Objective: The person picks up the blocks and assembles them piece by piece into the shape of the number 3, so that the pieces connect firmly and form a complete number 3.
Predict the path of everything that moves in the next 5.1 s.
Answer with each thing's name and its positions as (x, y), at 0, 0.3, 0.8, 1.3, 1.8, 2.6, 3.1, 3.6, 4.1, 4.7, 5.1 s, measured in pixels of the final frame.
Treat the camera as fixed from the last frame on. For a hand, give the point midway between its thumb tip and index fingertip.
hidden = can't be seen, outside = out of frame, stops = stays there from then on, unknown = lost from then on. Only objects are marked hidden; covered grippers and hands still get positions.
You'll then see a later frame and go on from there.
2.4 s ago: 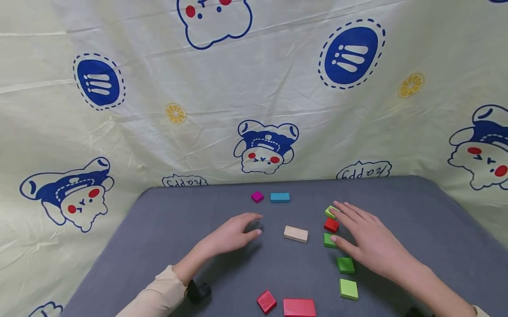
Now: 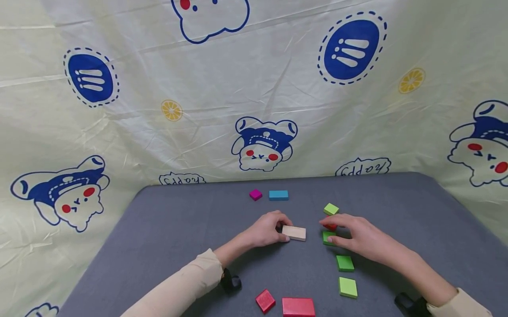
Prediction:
natural wood rectangular block: (294, 232) (290, 232) (278, 233) (270, 234) (263, 234) stops
green square block: (329, 238) (329, 238) (329, 238) (329, 238) (329, 238) (328, 239) (326, 238) (315, 236) (300, 234) (284, 233) (281, 234)
left hand: (299, 231) (295, 231) (283, 233) (275, 234) (269, 234) stops
right hand: (331, 231) (331, 230) (332, 231) (333, 232) (334, 234) (334, 239) (332, 239) (322, 236) (307, 233) (292, 233) (290, 234)

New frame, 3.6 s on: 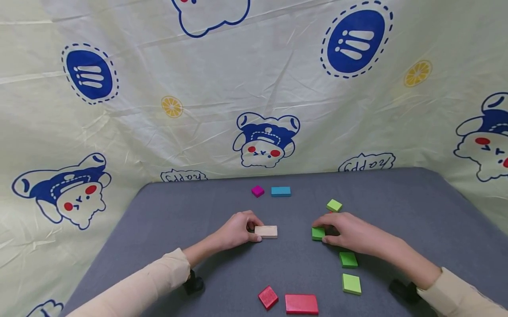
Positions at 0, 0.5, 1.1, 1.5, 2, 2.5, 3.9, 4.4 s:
green square block: (318, 233) (303, 231) (287, 230) stops
right hand: (325, 233) (310, 230) (295, 230) (292, 231) (291, 232) (292, 229) (335, 218) (338, 219)

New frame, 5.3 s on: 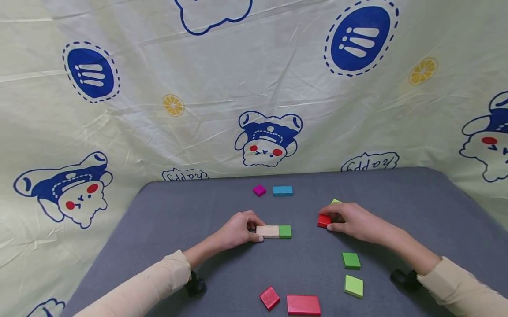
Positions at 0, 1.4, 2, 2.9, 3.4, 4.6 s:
red square block: (325, 221) (299, 218) (292, 219) (290, 220) (287, 220) (284, 221)
green square block: (351, 260) (351, 260) (347, 257) (345, 256) stops
right hand: (331, 220) (306, 217) (300, 219) (298, 216) (293, 217) (291, 219)

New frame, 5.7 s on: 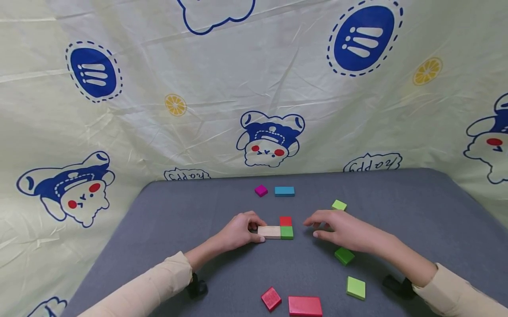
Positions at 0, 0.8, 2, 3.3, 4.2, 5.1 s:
green square block: (344, 255) (344, 255) (342, 255) (308, 252) (294, 249) (291, 248)
right hand: (317, 229) (337, 247) (348, 254) (316, 251) (303, 248) (300, 247)

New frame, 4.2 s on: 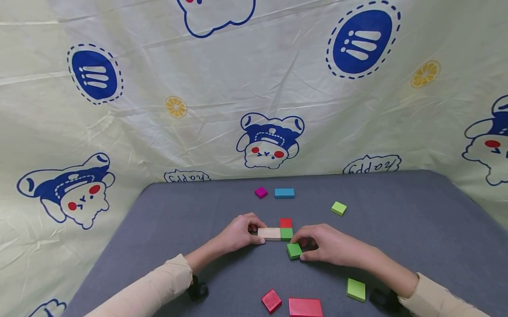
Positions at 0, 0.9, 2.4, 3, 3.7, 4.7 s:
right hand: (303, 249) (300, 248) (299, 244) (298, 242) (301, 241) (334, 275)

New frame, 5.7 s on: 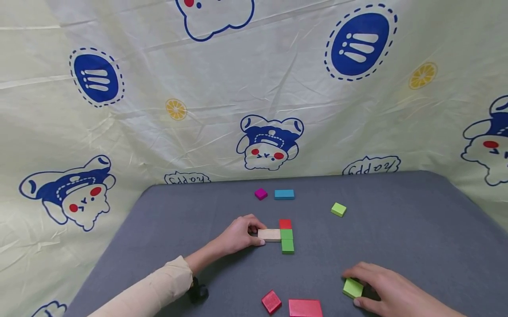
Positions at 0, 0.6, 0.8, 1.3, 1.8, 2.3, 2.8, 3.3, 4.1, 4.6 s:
lime green square block: (352, 288) (349, 288) (348, 287) (339, 283) (328, 279) (313, 272) (301, 267) (293, 262) stops
right hand: (354, 292) (353, 291) (350, 290) (343, 286) (332, 282) (318, 273) (308, 268) (300, 264) stops

